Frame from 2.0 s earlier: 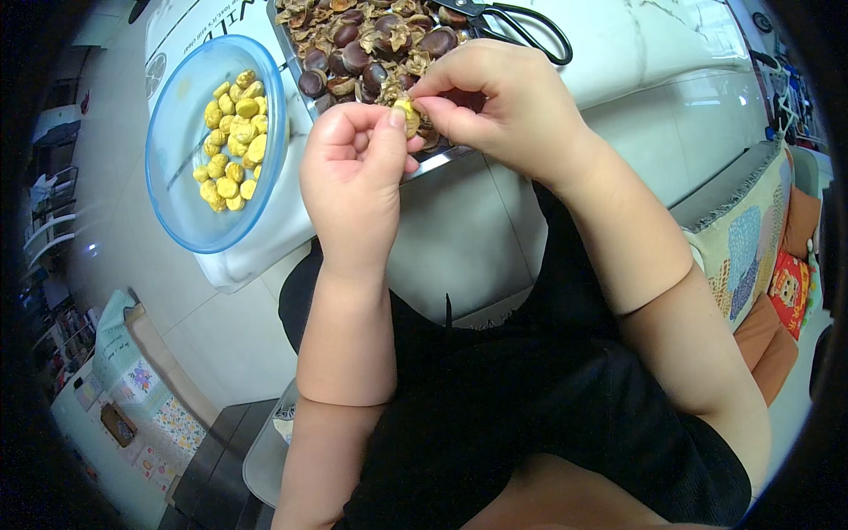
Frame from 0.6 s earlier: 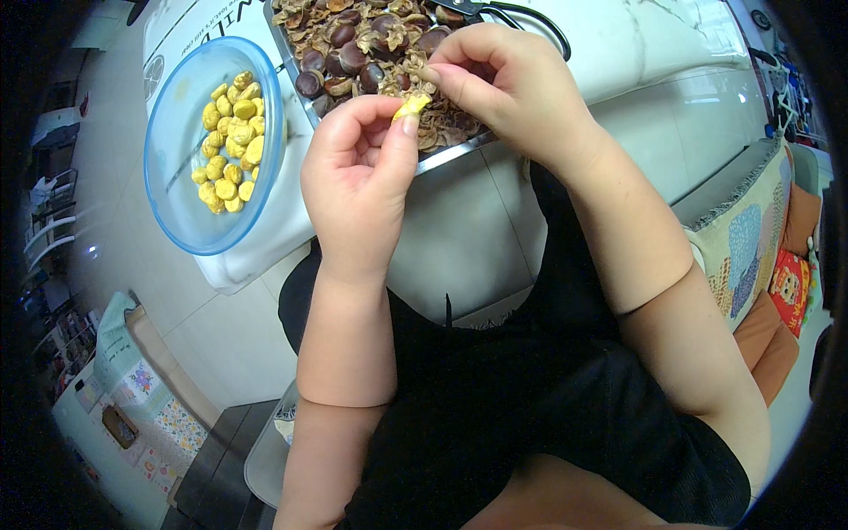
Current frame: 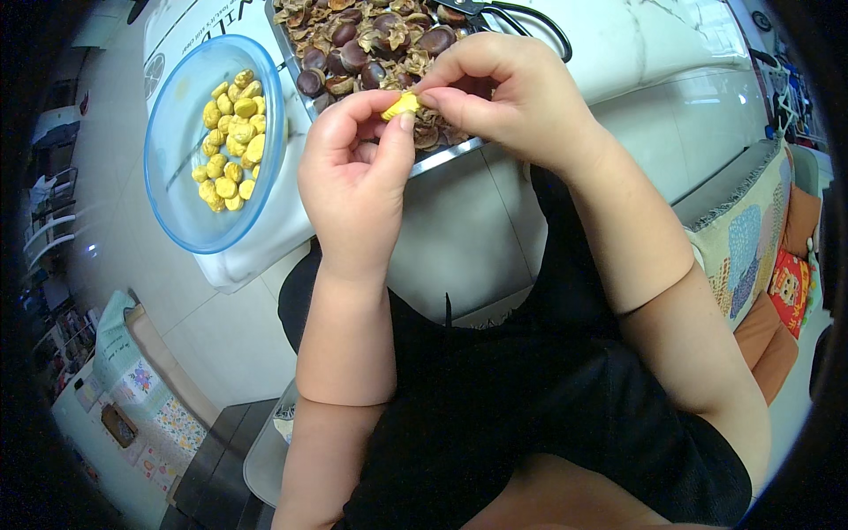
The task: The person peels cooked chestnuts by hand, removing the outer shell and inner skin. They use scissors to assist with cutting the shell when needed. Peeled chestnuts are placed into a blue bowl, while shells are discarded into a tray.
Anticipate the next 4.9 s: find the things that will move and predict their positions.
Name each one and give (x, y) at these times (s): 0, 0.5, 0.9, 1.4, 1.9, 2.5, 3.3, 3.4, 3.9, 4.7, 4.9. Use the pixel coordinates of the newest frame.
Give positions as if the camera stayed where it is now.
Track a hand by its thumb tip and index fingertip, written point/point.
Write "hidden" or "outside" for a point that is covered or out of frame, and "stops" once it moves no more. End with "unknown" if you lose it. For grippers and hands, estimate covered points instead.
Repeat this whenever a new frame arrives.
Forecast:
yellow peeled chestnut: (401, 106) (401, 106) (400, 107) (398, 102) (400, 105) (402, 113) (407, 122) (408, 121) (405, 121) (408, 120) (412, 125)
right hand: (432, 101)/(433, 92) (431, 105)/(431, 100) (430, 103)/(428, 100) (425, 84)/(433, 81) (425, 95)/(420, 90) (421, 104)/(422, 101) (434, 118)/(429, 102) stops

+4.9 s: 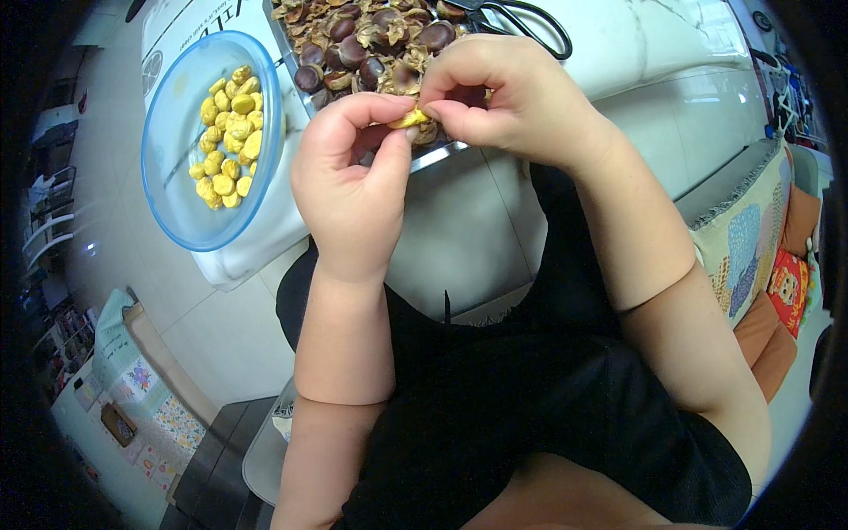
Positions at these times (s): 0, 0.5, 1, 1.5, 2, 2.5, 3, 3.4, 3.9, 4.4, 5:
yellow peeled chestnut: (411, 119) (410, 109) (394, 105) (366, 104) (365, 104) (327, 107) stops
black-handled scissors: (492, 8) (492, 8) (492, 8) (476, 10) (481, 8) (460, 82) (459, 99) (464, 104) (459, 99) (468, 103) (463, 99)
left hand: (401, 127)/(395, 104) (402, 124)/(382, 103) (393, 116)/(375, 96) (372, 109)/(360, 78) (367, 110)/(354, 85) (327, 119)/(314, 93) (335, 118)/(320, 91) stops
right hand: (436, 113)/(437, 100) (434, 94)/(439, 88) (450, 75)/(427, 55) (534, 41)/(522, 7) (527, 43)/outside (475, 140)/(474, 58) (488, 158)/(481, 66) (493, 169)/(481, 82) (490, 160)/(481, 68) (495, 168)/(484, 82) (490, 162)/(481, 68)

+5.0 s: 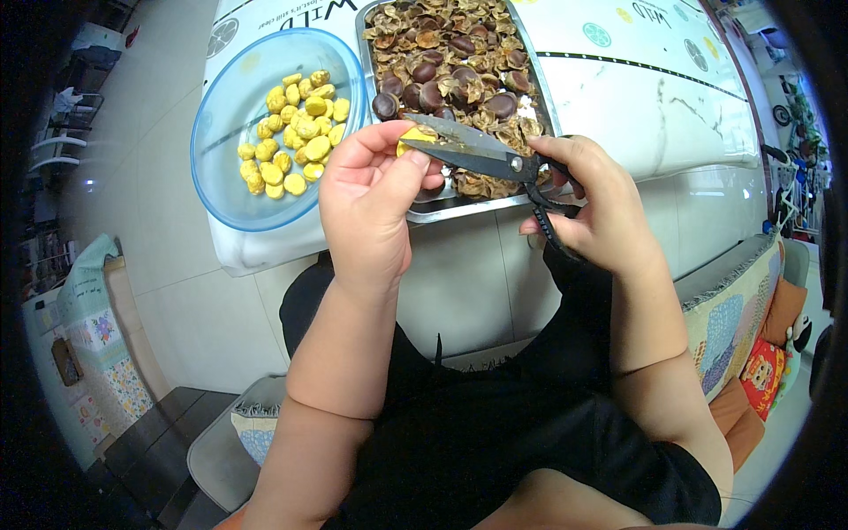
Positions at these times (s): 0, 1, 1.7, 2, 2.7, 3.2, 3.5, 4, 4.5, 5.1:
yellow peeled chestnut: (415, 140) (432, 144) (476, 166) (477, 168) (481, 170) (475, 163) (475, 166) (471, 167) (475, 173) (477, 173)
black-handled scissors: (521, 167) (555, 104) stops
left hand: (418, 151)/(411, 124) (430, 152)/(428, 126) (477, 175)/(468, 152) (482, 174)/(472, 151) (480, 180)/(475, 154) (475, 171)/(470, 148) (473, 171)/(469, 151) (464, 168)/(467, 154) stops
right hand: (524, 223)/(537, 144) (574, 140)/(576, 96) (504, 168)/(509, 155) (501, 170)/(508, 156) (504, 161)/(506, 158) (506, 164)/(503, 153) (500, 170)/(499, 162) (503, 173)/(501, 164) (502, 171)/(503, 165) (503, 172)/(510, 165)

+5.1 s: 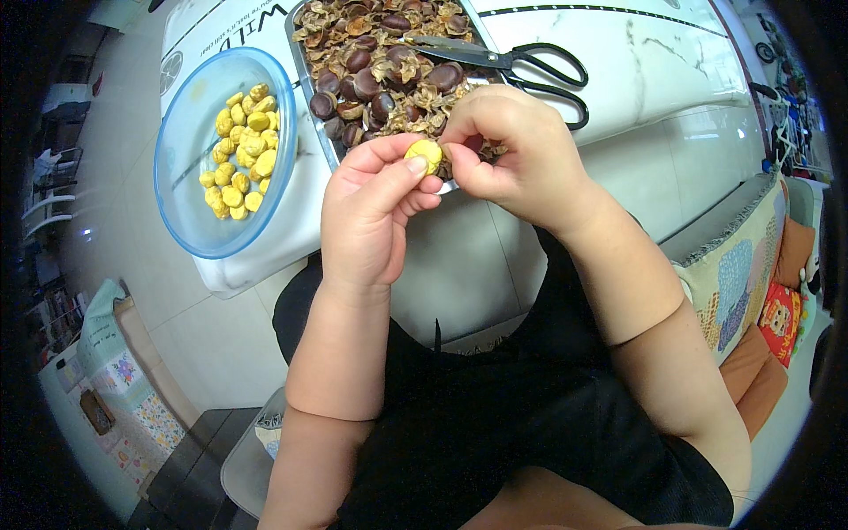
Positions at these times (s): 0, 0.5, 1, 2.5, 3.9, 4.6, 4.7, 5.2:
left hand: (407, 155)/(416, 140) (405, 153)/(417, 131) (422, 160)/(418, 133) stops
right hand: (451, 150)/(458, 141) (461, 124)/(451, 113) (452, 145)/(451, 137) (450, 140)/(441, 135) (454, 141)/(453, 129) (448, 141)/(442, 139) (448, 141)/(442, 138) (456, 149)/(465, 143)

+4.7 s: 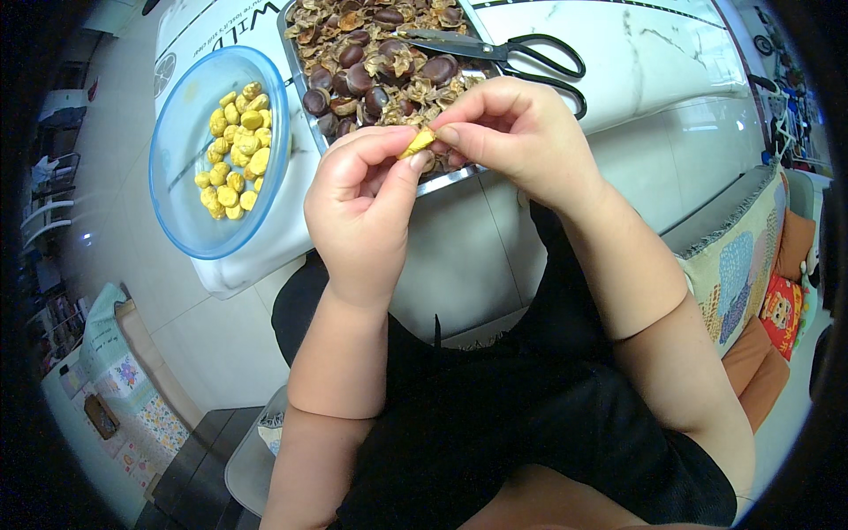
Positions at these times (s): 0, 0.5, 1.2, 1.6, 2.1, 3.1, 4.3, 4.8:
right hand: (444, 134)/(438, 131) (453, 142)/(461, 136) (458, 121)/(451, 108) (452, 134)/(444, 129) (449, 136)/(443, 132) stops

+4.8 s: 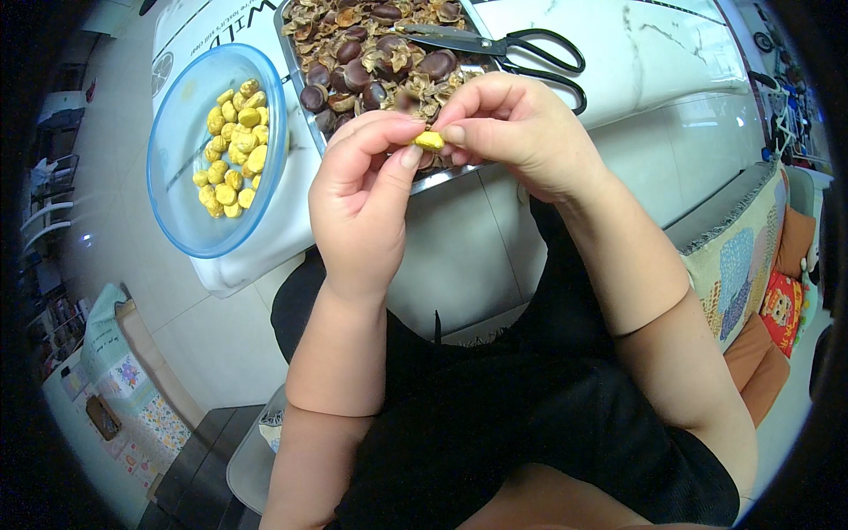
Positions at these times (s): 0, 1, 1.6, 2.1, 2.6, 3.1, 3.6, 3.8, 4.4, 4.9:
yellow peeled chestnut: (428, 139) (430, 139) (430, 135) (427, 135) (428, 137) (412, 130) (420, 132) stops
right hand: (445, 128)/(438, 130) (444, 126)/(439, 132) (448, 121)/(438, 123) (447, 119)/(439, 124) (446, 122)/(439, 123) (445, 111)/(437, 106) (443, 131)/(432, 122) (443, 130)/(431, 124) (442, 126)/(430, 124) (445, 133)/(447, 133)

